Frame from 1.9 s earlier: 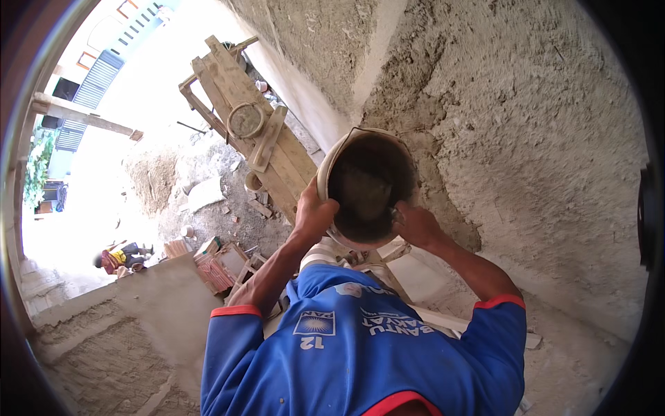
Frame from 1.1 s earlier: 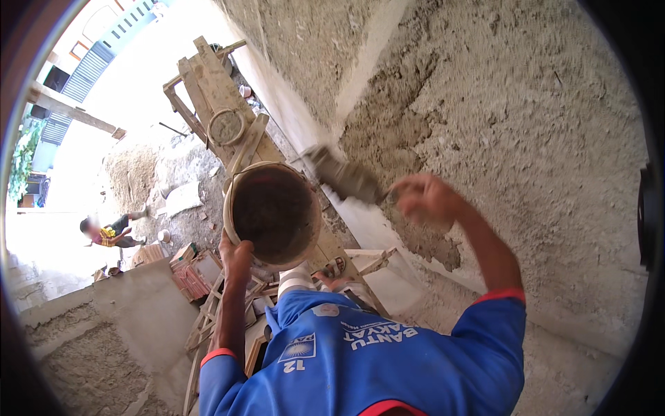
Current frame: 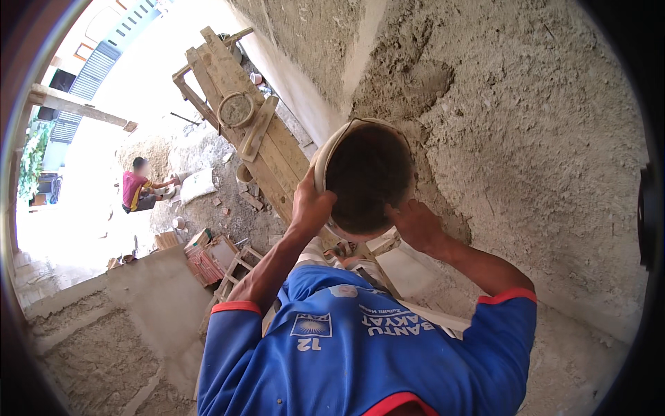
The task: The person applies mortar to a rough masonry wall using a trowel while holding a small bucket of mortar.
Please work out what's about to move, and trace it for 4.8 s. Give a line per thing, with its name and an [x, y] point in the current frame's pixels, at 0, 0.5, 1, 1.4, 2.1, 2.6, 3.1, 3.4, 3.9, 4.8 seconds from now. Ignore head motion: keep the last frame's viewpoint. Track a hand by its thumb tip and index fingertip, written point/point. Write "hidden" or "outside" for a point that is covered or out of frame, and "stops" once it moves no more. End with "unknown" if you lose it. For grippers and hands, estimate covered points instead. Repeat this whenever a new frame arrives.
small mortar-stained bucket: [364, 179] [361, 181] [352, 178] [316, 172] [259, 212] [252, 206] [254, 205] [264, 208] [266, 236] [337, 198]
wooden-handled trowel: [387, 206] [381, 212] [371, 194] [344, 188] [455, 129] [406, 100] [432, 101] [445, 109] [351, 240] [383, 185]
left hand: [330, 195]/[325, 166] [337, 200]/[327, 164] [321, 198]/[314, 170] [289, 200]/[283, 180] [241, 242]/[229, 226] [235, 239]/[224, 224] [237, 236]/[227, 222] [248, 240]/[238, 228] [253, 269]/[240, 256] [309, 216]/[299, 183]
right hand: [401, 221]/[390, 206] [381, 224]/[382, 213] [384, 215]/[389, 199] [372, 211]/[373, 190] [468, 158]/[468, 144] [408, 112]/[412, 107] [437, 116]/[445, 107] [459, 132]/[465, 116] [398, 242]/[386, 229] [390, 196]/[389, 182]

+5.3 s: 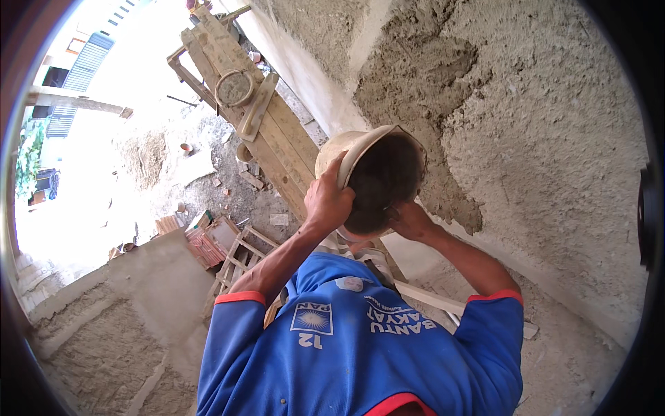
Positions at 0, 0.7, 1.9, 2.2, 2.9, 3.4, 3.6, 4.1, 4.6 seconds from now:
small mortar-stained bucket: [371, 180] [365, 168] [292, 197] [296, 196] [289, 201] [279, 207] [277, 209] [319, 190] [340, 154]
wooden-handled trowel: [389, 208] [390, 185] [430, 168] [425, 139] [464, 130] [363, 212] [453, 117] [378, 194] [371, 159]
left hand: [346, 191]/[343, 153] [331, 189]/[325, 162] [269, 231]/[257, 211] [273, 230]/[260, 210] [268, 232]/[259, 215] [263, 238]/[251, 222] [260, 238]/[247, 222] [297, 213]/[284, 194] [306, 175]/[296, 144]
right hand: [388, 219]/[386, 206] [402, 206]/[406, 192] [441, 187]/[444, 177] [428, 153]/[433, 149] [470, 156]/[477, 143] [405, 213]/[394, 197] [455, 123]/[454, 119] [405, 204]/[392, 189] [382, 174]/[373, 159]

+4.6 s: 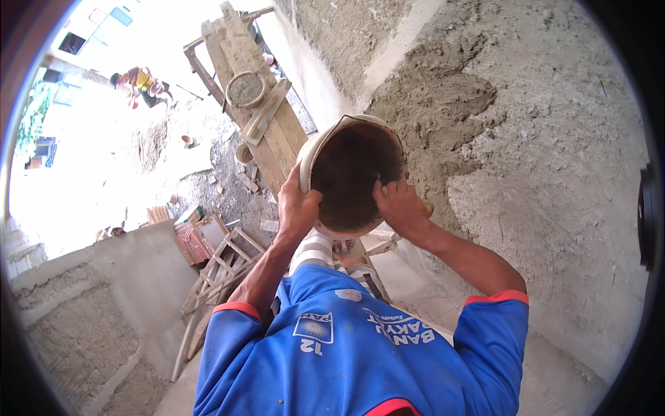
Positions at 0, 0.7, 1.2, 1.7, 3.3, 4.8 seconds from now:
small mortar-stained bucket: [351, 176] [391, 179] [403, 163] [385, 147] [326, 150] [274, 179]
wooden-handled trowel: [378, 183] [437, 195] [394, 199] [388, 166] [415, 126] [502, 43]
left hand: [315, 192]/[309, 159] [347, 188]/[349, 151] [364, 178]/[361, 131] [337, 161]/[335, 126] [286, 175]/[285, 151] [241, 206]/[236, 183]
right hand: [387, 200]/[381, 184] [442, 218]/[439, 198] [390, 209]/[387, 194] [399, 193]/[408, 177] [435, 161]/[434, 147] [526, 89]/[516, 84]

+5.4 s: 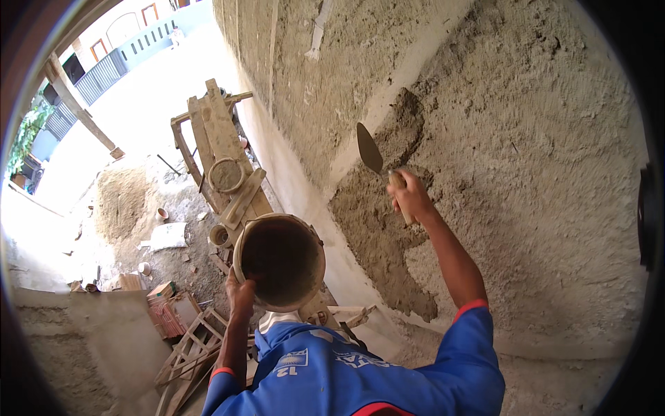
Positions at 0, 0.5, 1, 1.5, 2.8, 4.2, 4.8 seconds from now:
small mortar-stained bucket: [279, 262] [263, 267] [259, 263] [296, 271] [344, 275] [267, 284] [271, 282]
wooden-handled trowel: [382, 170] [426, 113] [347, 278] [394, 245] [342, 298] [523, 177] [398, 185]
left hand: [251, 283]/[246, 262] [241, 288]/[234, 268] [237, 286]/[230, 267] [268, 286]/[261, 266] [327, 281]/[321, 253] [245, 304]/[235, 287] [248, 305]/[239, 286]
right hand: [391, 187]/[392, 175] [432, 133]/[438, 124] [406, 279]/[393, 257] [429, 263]/[425, 245] [347, 318]/[345, 301] [528, 200]/[527, 184] [400, 202]/[405, 192]

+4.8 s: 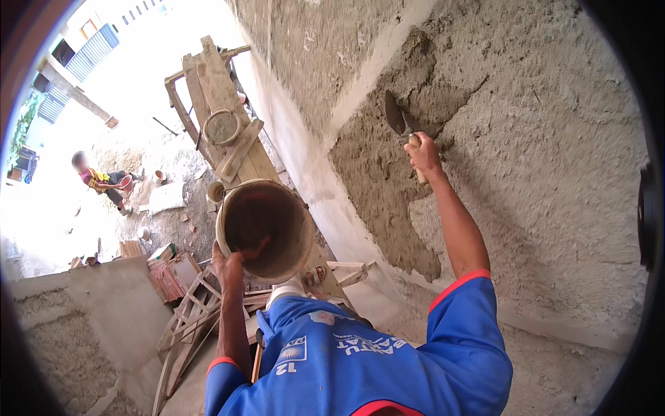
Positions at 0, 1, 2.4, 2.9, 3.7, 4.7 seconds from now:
small mortar-stained bucket: [264, 231] [264, 233] [353, 232] [366, 242] [372, 227] [311, 214]
wooden-handled trowel: [405, 130] [370, 265] [380, 223] [400, 250] [362, 265] [373, 233]
left hand: [239, 257]/[229, 237] [239, 260]/[226, 241] [315, 233]/[317, 212] [333, 235]/[334, 211] [357, 248]/[356, 217] [286, 231]/[280, 215]
right hand: [406, 147]/[412, 138] [424, 271]/[413, 254] [394, 245]/[386, 227] [407, 262]/[404, 247] [350, 273]/[356, 259] [381, 252]/[388, 243]

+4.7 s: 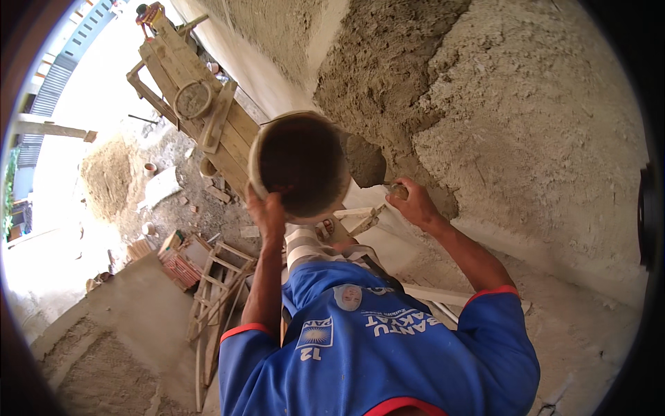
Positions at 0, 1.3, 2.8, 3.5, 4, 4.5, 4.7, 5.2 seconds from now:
small mortar-stained bucket: [299, 167] [318, 176] [308, 123] [324, 108] [338, 101] [341, 110] [329, 126] [336, 151]
wooden-handled trowel: [377, 177] [369, 198] [322, 129] [348, 114] [384, 83] [374, 128] [375, 116] [359, 154]
left hand: [273, 193]/[263, 176] [281, 203]/[272, 181] [254, 118]/[243, 91] [257, 98]/[243, 79] [270, 104]/[255, 80] [285, 117]/[268, 95] [295, 128]/[276, 110] [303, 158]/[297, 132]
right hand: [390, 199]/[396, 186] [394, 226]/[384, 209] [336, 150]/[330, 129] [373, 141]/[358, 118] [396, 125]/[386, 99] [381, 147]/[372, 123] [383, 159]/[377, 139] [382, 174]/[377, 171]

